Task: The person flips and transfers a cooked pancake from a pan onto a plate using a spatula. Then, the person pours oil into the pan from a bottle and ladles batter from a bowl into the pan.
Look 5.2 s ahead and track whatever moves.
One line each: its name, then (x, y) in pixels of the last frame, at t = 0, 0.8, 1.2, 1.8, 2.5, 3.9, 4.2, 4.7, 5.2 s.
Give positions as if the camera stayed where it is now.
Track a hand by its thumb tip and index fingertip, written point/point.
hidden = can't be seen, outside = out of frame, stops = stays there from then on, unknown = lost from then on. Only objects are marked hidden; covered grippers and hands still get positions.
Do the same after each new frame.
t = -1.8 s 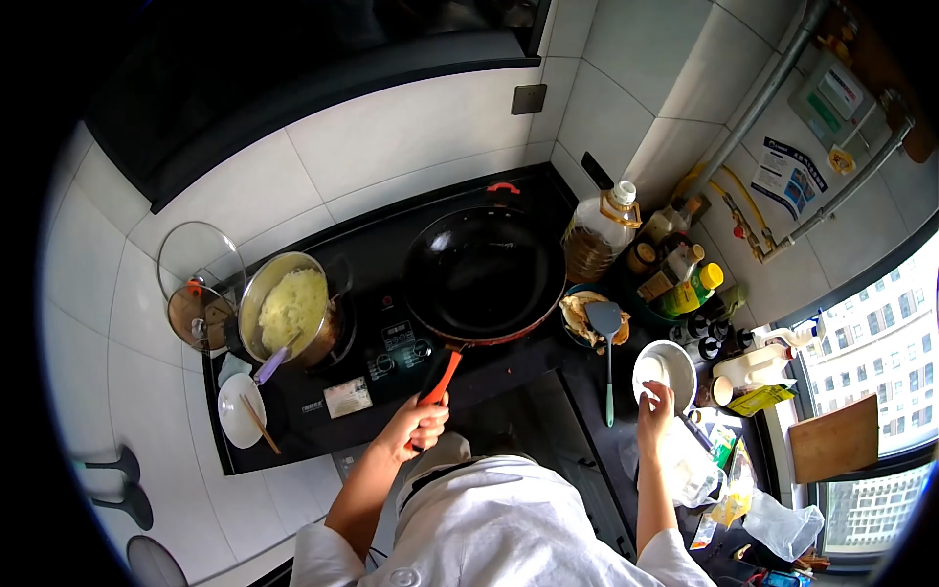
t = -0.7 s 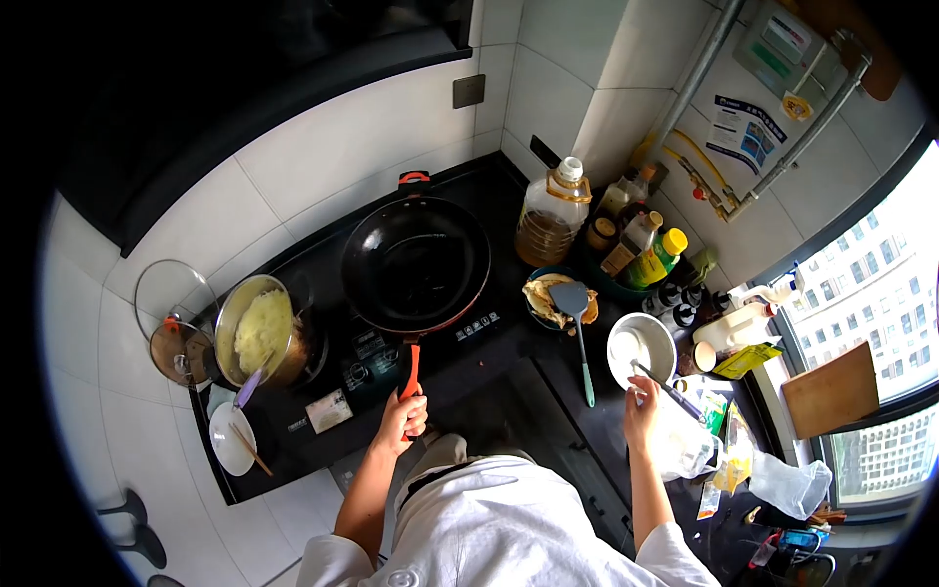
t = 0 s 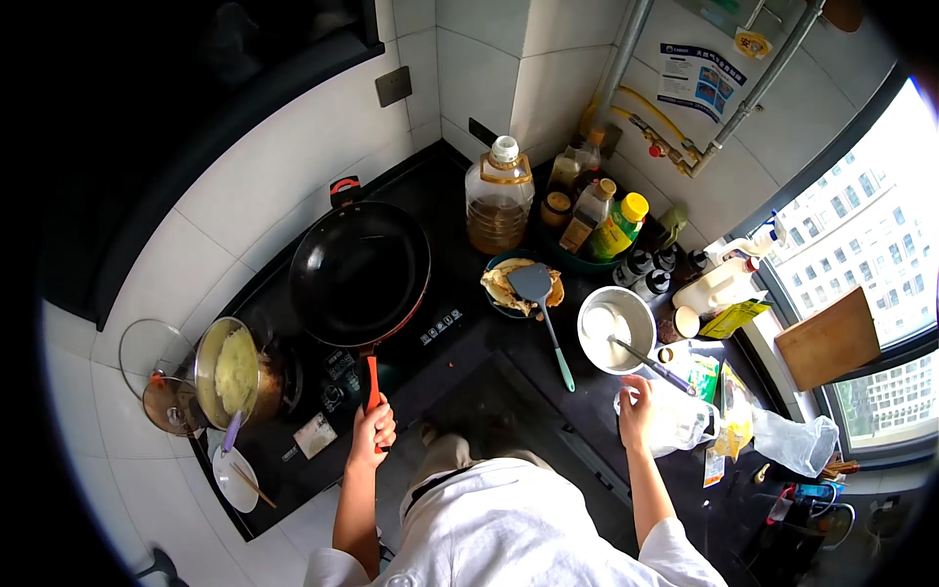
black frying pan with orange handle: (361, 274) (292, 287) stops
steel batter bowl: (616, 329) (616, 329) (616, 329) (613, 325) (346, 311) (244, 287) (244, 290) (247, 278) (257, 274)
metal ladle with purple handle: (635, 354) (635, 354) (635, 354) (644, 345) (416, 296) (359, 240) (396, 276) (391, 273) (399, 269)
left hand: (384, 403)/(382, 400) (511, 381)/(499, 355) (586, 359)/(585, 365) (579, 349)/(578, 352) (312, 345)/(323, 346) (226, 320)/(236, 321) (226, 323)/(236, 326) (230, 313)/(239, 315) (238, 309)/(246, 310)
right hand: (624, 391)/(624, 381) (654, 400)/(654, 394) (682, 376)/(691, 368) (669, 398)/(675, 381) (479, 347)/(451, 310) (402, 252)/(399, 232) (430, 298)/(421, 272) (457, 323)/(428, 297) (446, 324)/(431, 291)

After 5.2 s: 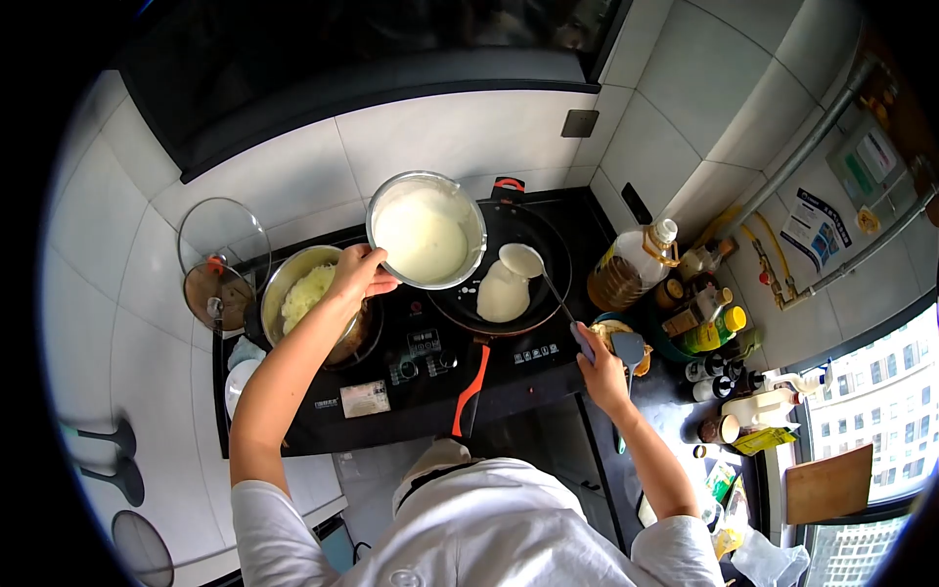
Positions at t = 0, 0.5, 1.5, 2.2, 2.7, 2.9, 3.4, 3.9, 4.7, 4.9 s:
steel batter bowl: (425, 230) (429, 233) (445, 245) (440, 239) (435, 237) (434, 237) (429, 234) (390, 216) (398, 219) (405, 222)
metal ladle with purple handle: (553, 292) (551, 300) (497, 291) (502, 239) (505, 247) (501, 255) (501, 240) (530, 226) (528, 269) (532, 270)
left hand: (385, 251)/(388, 256) (388, 254)/(390, 256) (404, 261)/(406, 267) (399, 259)/(403, 265) (396, 257)/(401, 263) (395, 256)/(400, 264) (390, 255)/(395, 262) (353, 242)/(358, 250) (358, 245)/(363, 255) (363, 247)/(367, 256)
right hand: (583, 358)/(585, 325) (578, 346)/(577, 325) (556, 303)/(539, 294) (575, 259)/(553, 249) (565, 274)/(551, 260) (569, 273)/(550, 263) (579, 251)/(557, 244) (597, 256)/(583, 243) (563, 336)/(557, 305) (565, 334)/(562, 305)

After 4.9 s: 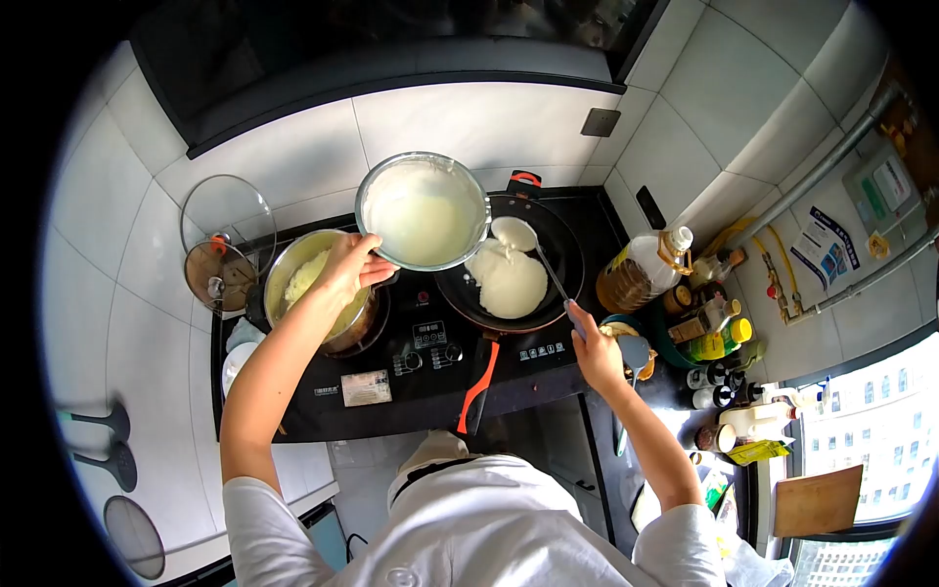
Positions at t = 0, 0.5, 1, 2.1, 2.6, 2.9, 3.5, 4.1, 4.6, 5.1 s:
metal ladle with purple handle: (549, 269) (556, 284) (556, 259) (567, 283) (535, 280) (521, 299) (546, 300) (530, 275) (532, 271) (524, 285)
right hand: (577, 336)/(576, 307) (587, 325)/(585, 303) (582, 312)/(583, 285) (590, 328)/(591, 306) (555, 311)/(554, 298) (554, 327)/(551, 307) (586, 343)/(581, 320) (563, 314)/(561, 293) (554, 304)/(552, 289) (558, 334)/(555, 307)

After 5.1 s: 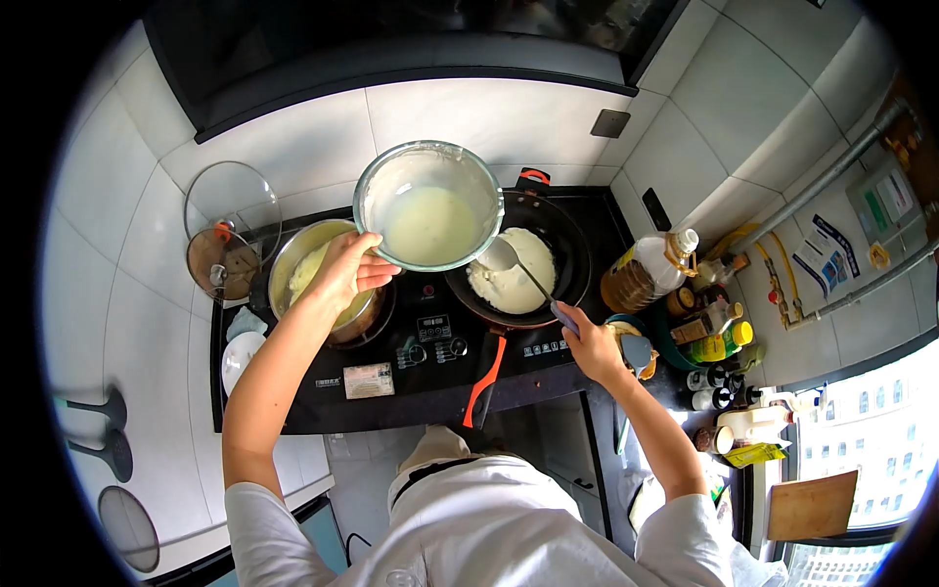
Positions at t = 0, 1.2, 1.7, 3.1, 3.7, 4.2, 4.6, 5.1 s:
steel batter bowl: (428, 205) (446, 204) (472, 208) (468, 177) (478, 183) (621, 302) (703, 419) (683, 425)
metal ladle with purple handle: (534, 280) (549, 280) (571, 275) (580, 286) (584, 292) (675, 336) (719, 445) (698, 448)
left hand: (378, 234)/(382, 243) (394, 231)/(394, 244) (412, 229)/(414, 242) (409, 202)/(406, 186) (417, 204)/(418, 209) (565, 306)/(561, 298) (673, 412)/(670, 408) (660, 426)/(653, 427)
right hand: (566, 330)/(564, 303) (580, 322)/(577, 301) (602, 326)/(604, 299) (603, 354)/(609, 327) (614, 334)/(608, 318) (704, 427)/(711, 396) (711, 499)/(722, 484) (706, 480)/(705, 475)

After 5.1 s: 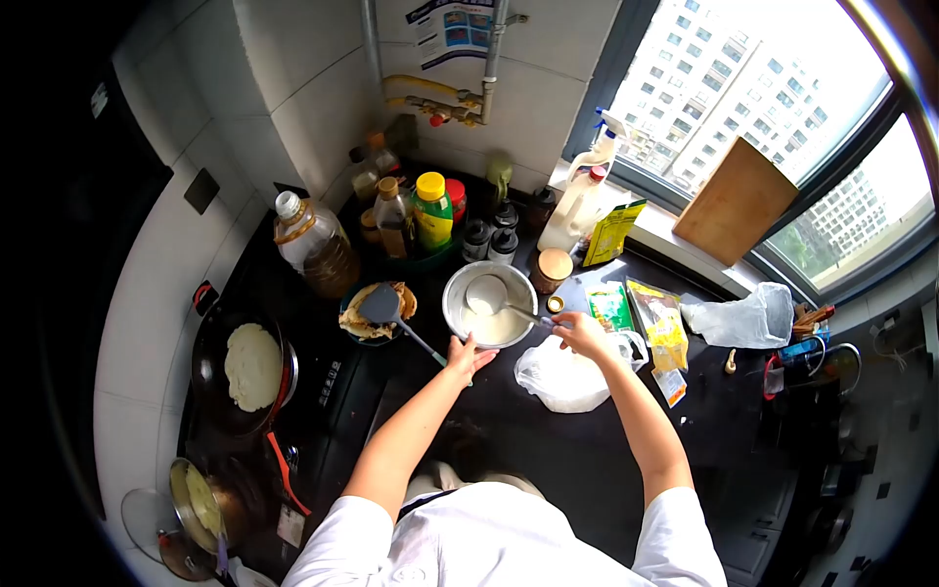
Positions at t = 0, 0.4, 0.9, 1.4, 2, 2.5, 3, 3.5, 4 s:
metal ladle with purple handle: (518, 311) (514, 311) (499, 335) stops
gray spatula with mint handle: (408, 329) (408, 329) (404, 332) (404, 324) (266, 339) (284, 333) (288, 342) stops
left hand: (470, 330)/(470, 334) (371, 354)/(391, 349) (254, 478)/(253, 470) (284, 481)/(290, 474) (282, 476)/(292, 469) (273, 474)/(288, 473) (270, 460)/(284, 461) (275, 462)/(289, 464) (274, 467)/(288, 469)
right hand: (556, 331)/(556, 323) (554, 331)/(563, 311) (435, 375)/(435, 357) (432, 369)/(434, 361) (296, 383)/(285, 363) (316, 395)/(312, 375) (323, 398)/(319, 378) stops

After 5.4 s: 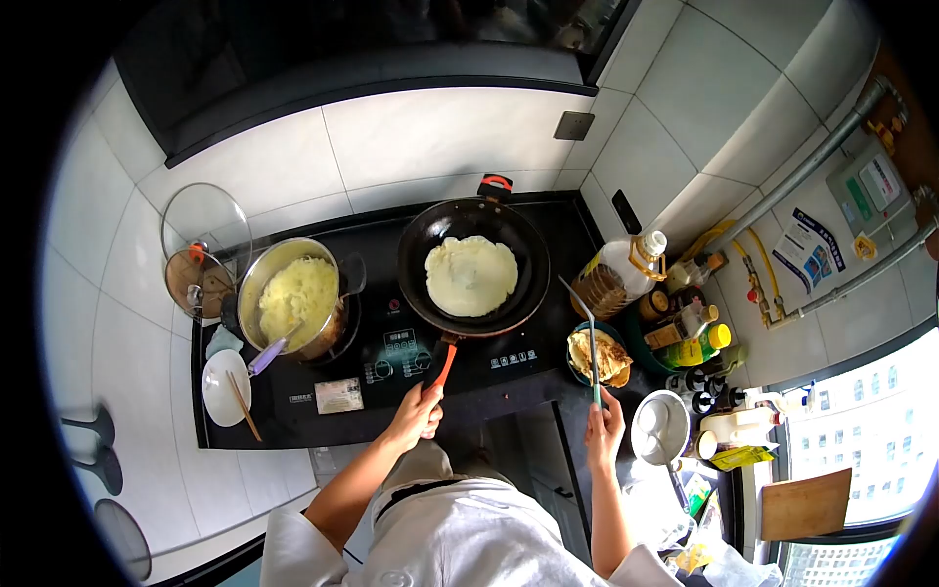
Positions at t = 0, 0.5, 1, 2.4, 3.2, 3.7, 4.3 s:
gray spatula with mint handle: (591, 333) (613, 377) stops
right hand: (595, 406)/(599, 391) (610, 429)/(617, 417) (601, 433)/(616, 418) (584, 446)/(602, 429) (590, 447)/(608, 436) stops

